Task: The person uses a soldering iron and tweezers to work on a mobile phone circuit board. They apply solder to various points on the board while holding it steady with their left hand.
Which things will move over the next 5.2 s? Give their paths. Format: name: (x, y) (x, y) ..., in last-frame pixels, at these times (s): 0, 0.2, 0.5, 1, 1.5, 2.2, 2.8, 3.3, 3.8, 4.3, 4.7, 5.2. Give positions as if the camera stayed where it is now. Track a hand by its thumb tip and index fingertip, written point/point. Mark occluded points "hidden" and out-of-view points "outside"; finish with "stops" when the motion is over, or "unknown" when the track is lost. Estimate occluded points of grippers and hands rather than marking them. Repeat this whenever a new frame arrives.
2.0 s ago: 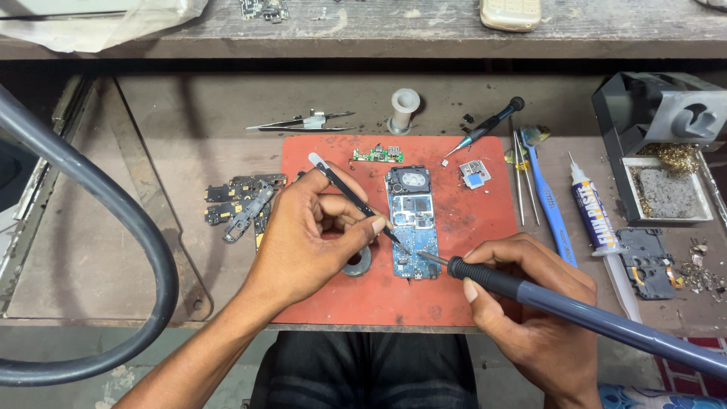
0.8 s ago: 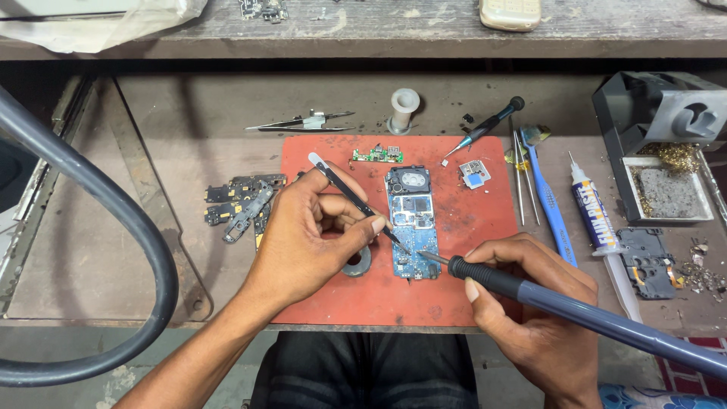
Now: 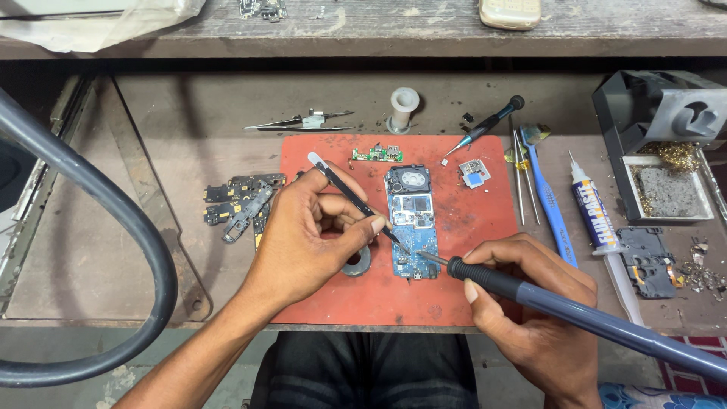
blue-handled soldering iron: (563, 308) (565, 309) (566, 307) (563, 308) (564, 307) (575, 304) (554, 324) (554, 316) (599, 309) (653, 298) (663, 287) (654, 273)
black tweezers with a silver end: (357, 201) (356, 201) (357, 201) (357, 200) (357, 201) (356, 201) (355, 200) (338, 191) stops
left hand: (377, 224)/(358, 208) (377, 224)/(358, 208) (377, 224)/(357, 206) (378, 223)/(359, 208) (378, 225)/(358, 206) (377, 225)/(357, 206) (376, 222)/(355, 205) (361, 212)/(341, 194) stops
right hand: (470, 283)/(472, 261) (471, 283)/(473, 262) (471, 283)/(474, 260) (471, 284)/(473, 262) (471, 282)/(473, 262) (478, 277)/(484, 257) (480, 265)/(477, 237) (494, 273)/(514, 225) (538, 261)/(535, 227) (658, 249)/(565, 242) (674, 231)/(583, 229) (648, 215)/(583, 212)

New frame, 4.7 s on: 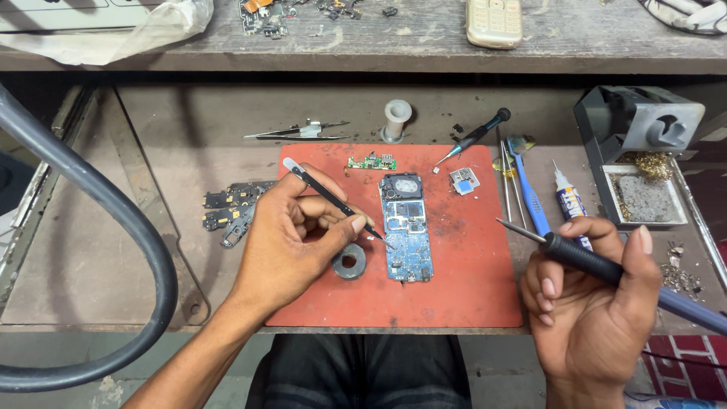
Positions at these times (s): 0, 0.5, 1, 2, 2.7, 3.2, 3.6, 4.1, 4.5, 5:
blue-handled soldering iron: (645, 290) (637, 276) (614, 200) (554, 184) (508, 195) (468, 193) (463, 192) (463, 192) (462, 193) (460, 199)
right hand: (654, 236)/(569, 235) (630, 221)/(569, 219) (594, 173)/(526, 148) (540, 164)/(490, 147) (461, 185)/(459, 171) (421, 189)/(426, 178) (419, 190)/(423, 174) stops

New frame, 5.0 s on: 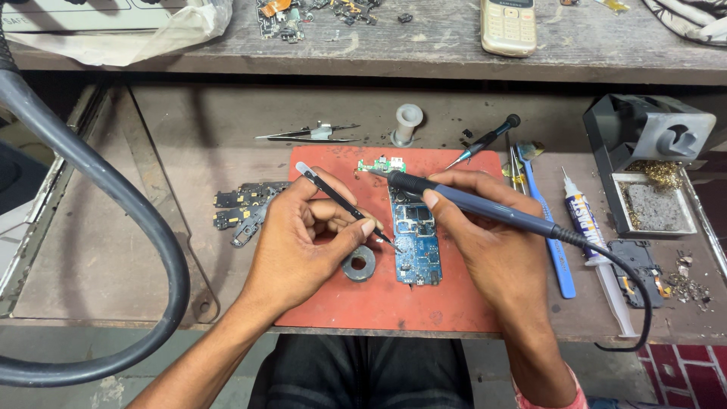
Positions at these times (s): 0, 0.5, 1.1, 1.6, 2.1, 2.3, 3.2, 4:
blue-handled soldering iron: (470, 202) (465, 211) (465, 214) stops
right hand: (430, 198)/(431, 181) (426, 209)/(430, 183) (425, 211)/(430, 184) (422, 213)/(426, 184) (425, 217)/(427, 188) stops

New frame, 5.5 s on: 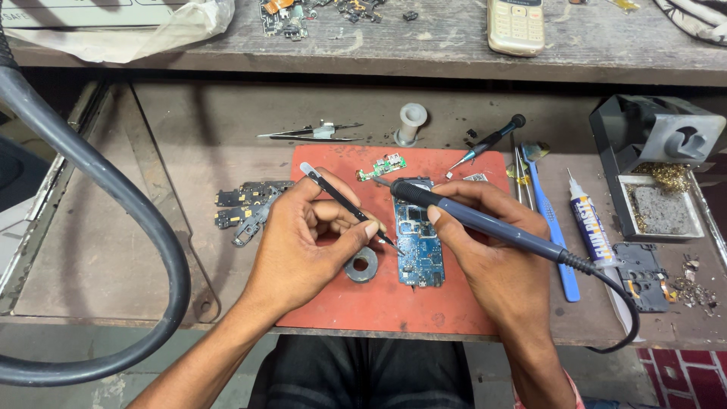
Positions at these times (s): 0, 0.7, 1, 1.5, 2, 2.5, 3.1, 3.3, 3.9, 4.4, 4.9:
blue-handled soldering iron: (473, 217) (482, 212) (481, 211) (480, 211) (492, 211) (546, 230) (568, 242) (577, 240) (585, 250) (577, 261) (587, 260)
right hand: (434, 214)/(437, 193) (438, 204)/(439, 193) (438, 202)/(438, 193) (437, 202)/(437, 193) (456, 204)/(453, 192) (533, 212)/(509, 216) (556, 225)/(522, 221) (564, 227)/(526, 211) (524, 226)/(534, 223) (508, 234)/(505, 222) (496, 238)/(503, 230)

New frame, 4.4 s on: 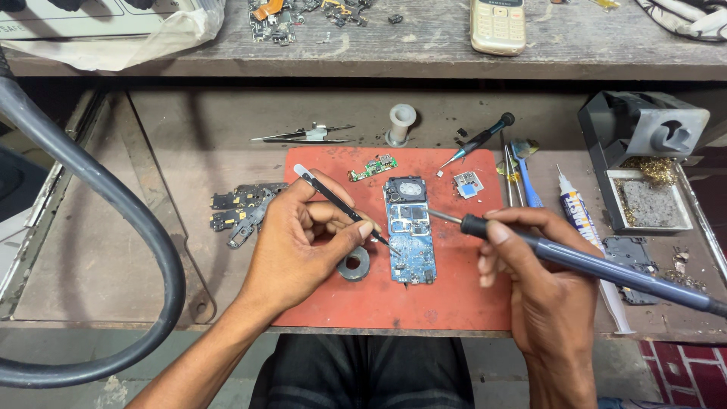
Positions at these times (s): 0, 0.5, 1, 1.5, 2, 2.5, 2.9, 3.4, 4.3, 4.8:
blue-handled soldering iron: (565, 254) (574, 253) (568, 258) (559, 268) (545, 279) (531, 293) (527, 296) (526, 296) (529, 296) (535, 295)
right hand: (496, 229)/(494, 217) (485, 233)/(492, 226) (486, 242)/(486, 230) (472, 251)/(478, 243) (454, 257)/(463, 248) (442, 273)/(456, 255) (441, 276)/(453, 260) (439, 276)/(452, 260) (441, 276)/(455, 260) (449, 271)/(460, 257)

